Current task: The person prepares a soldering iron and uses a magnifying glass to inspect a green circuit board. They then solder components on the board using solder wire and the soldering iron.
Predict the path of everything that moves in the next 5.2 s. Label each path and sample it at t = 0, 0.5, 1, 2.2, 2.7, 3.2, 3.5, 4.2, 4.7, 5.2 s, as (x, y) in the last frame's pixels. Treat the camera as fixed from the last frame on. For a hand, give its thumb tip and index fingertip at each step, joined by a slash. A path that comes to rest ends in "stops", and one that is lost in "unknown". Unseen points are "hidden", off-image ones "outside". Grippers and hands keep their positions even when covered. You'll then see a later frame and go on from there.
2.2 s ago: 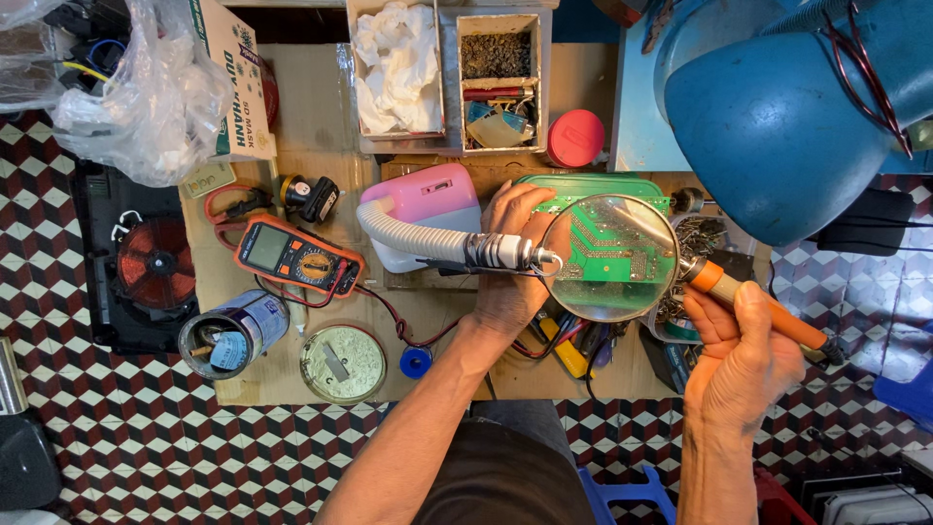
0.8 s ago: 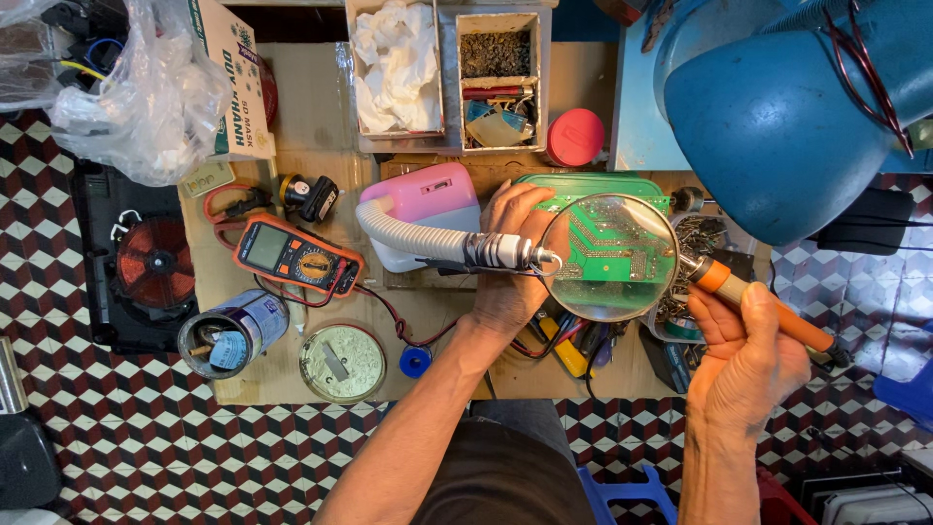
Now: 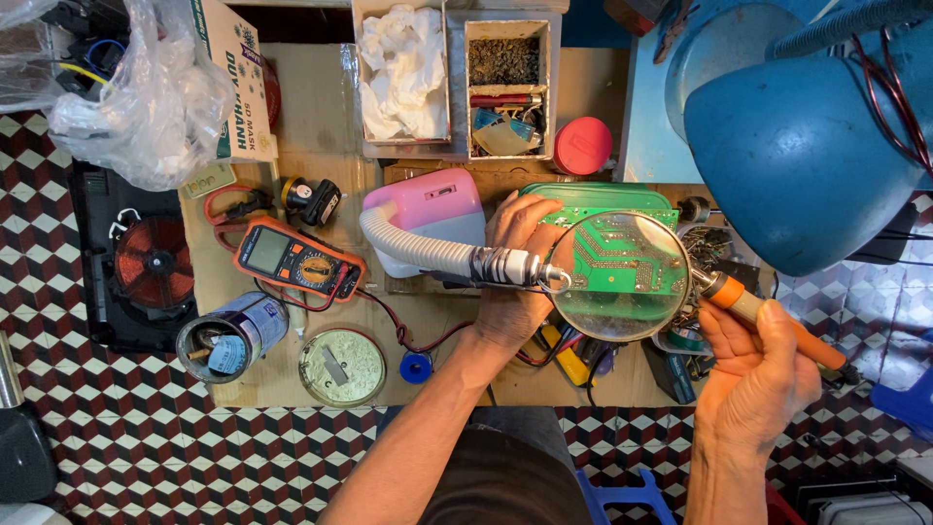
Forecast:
orange-handled soldering iron: (727, 293) (727, 286) (723, 284) (716, 282) (715, 280) (715, 281) (723, 282) (717, 283) (722, 287) (751, 302)
right hand: (777, 308)/(757, 301) (774, 300)/(755, 294) (771, 298)/(750, 293) (763, 293)/(741, 288) (762, 292)/(741, 286) (761, 291)/(740, 286) (770, 294)/(750, 290) (764, 295)/(745, 292) (770, 301)/(748, 295) (803, 320)/(778, 314)

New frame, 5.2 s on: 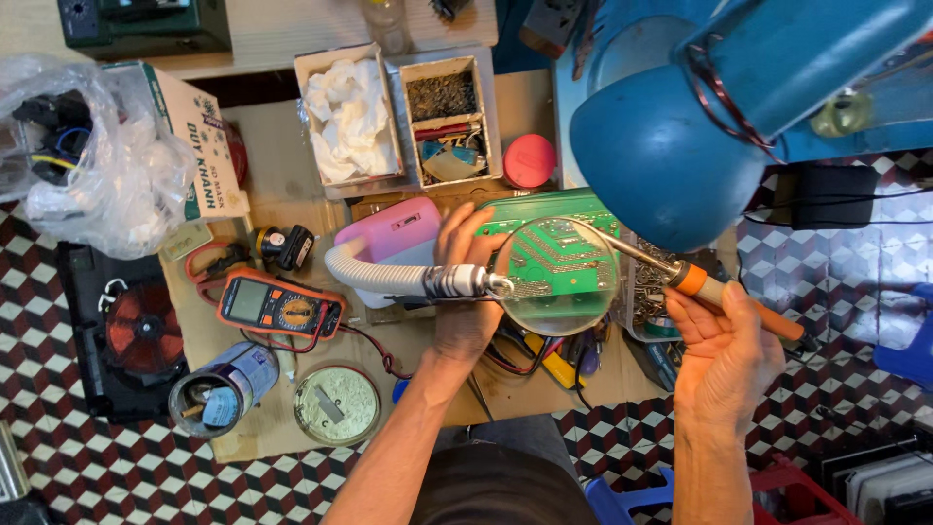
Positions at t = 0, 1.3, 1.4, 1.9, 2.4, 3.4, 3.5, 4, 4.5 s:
orange-handled soldering iron: (691, 280) (858, 417) outside outside outside (796, 375) (780, 369) (730, 316) (706, 287)
left hand: (510, 254)/(504, 236) (915, 489)/(901, 480) outside outside outside (884, 456)/(867, 429) (866, 445)/(836, 421) (828, 382)/(770, 374) (797, 342)/(742, 339)
right hand: (737, 289)/(718, 287) (834, 500)/(831, 441) (853, 510)/(825, 448) outside outside (875, 420)/(803, 394) (862, 419)/(798, 396) (823, 390)/(773, 370) (786, 363)/(738, 352)

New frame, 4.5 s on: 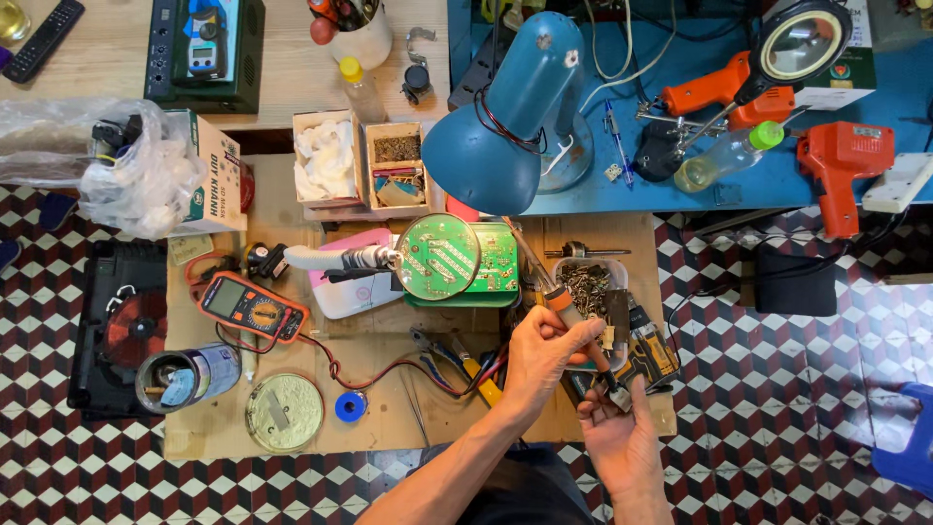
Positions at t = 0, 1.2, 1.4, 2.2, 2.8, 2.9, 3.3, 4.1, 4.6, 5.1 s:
orange-handled soldering iron: (560, 302) (568, 313) (567, 312) (548, 311) (545, 308) (544, 309) (549, 308) (659, 330) (745, 328) (897, 415)
left hand: (592, 322)/(568, 329) (593, 332)/(577, 333) (588, 332)/(577, 332) (556, 329)/(576, 318) (558, 312)/(568, 331) (557, 313)/(567, 331) (564, 313)/(573, 331) (681, 361)/(695, 360) (764, 374)/(756, 333) (914, 437)/(900, 441)
right hand: (642, 380)/(613, 377) (635, 382)/(611, 381) (633, 381)/(610, 381) (631, 386)/(614, 375) (620, 392)/(606, 379) (620, 393)/(606, 379) (623, 393)/(611, 380) (785, 436)/(771, 427) outside (929, 518)/(893, 499)

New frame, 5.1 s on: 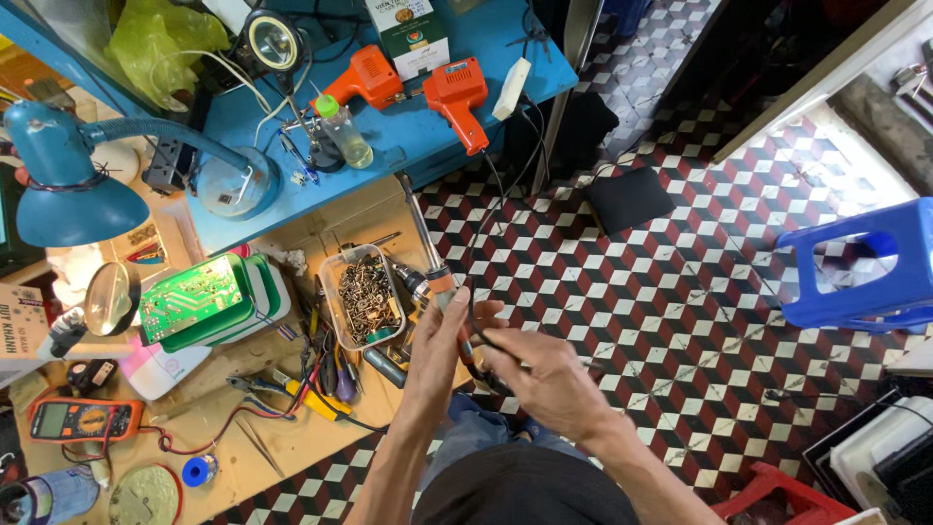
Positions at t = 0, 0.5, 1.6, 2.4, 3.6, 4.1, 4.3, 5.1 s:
orange-handled soldering iron: (442, 284) (375, 240) (436, 184) (455, 157) (452, 145) (438, 165) (424, 184) (328, 173)
white power strip: (512, 89) (512, 89) (512, 89) (496, 75) (491, 73) (488, 77) (486, 67) (491, 64)
left hand: (449, 296)/(469, 304) (409, 252)/(412, 259) (466, 182)/(464, 191) (485, 156)/(480, 165) (481, 142)/(477, 152) (468, 161)/(462, 168) (455, 182)/(451, 188) (390, 163)/(374, 161)
right hand: (493, 356)/(481, 353) (672, 372)/(648, 356) (523, 93)/(525, 81) (501, 64)/(494, 60) (492, 67)/(488, 58) (485, 57)/(492, 54) (486, 40)/(485, 34) (548, 118)/(541, 120)

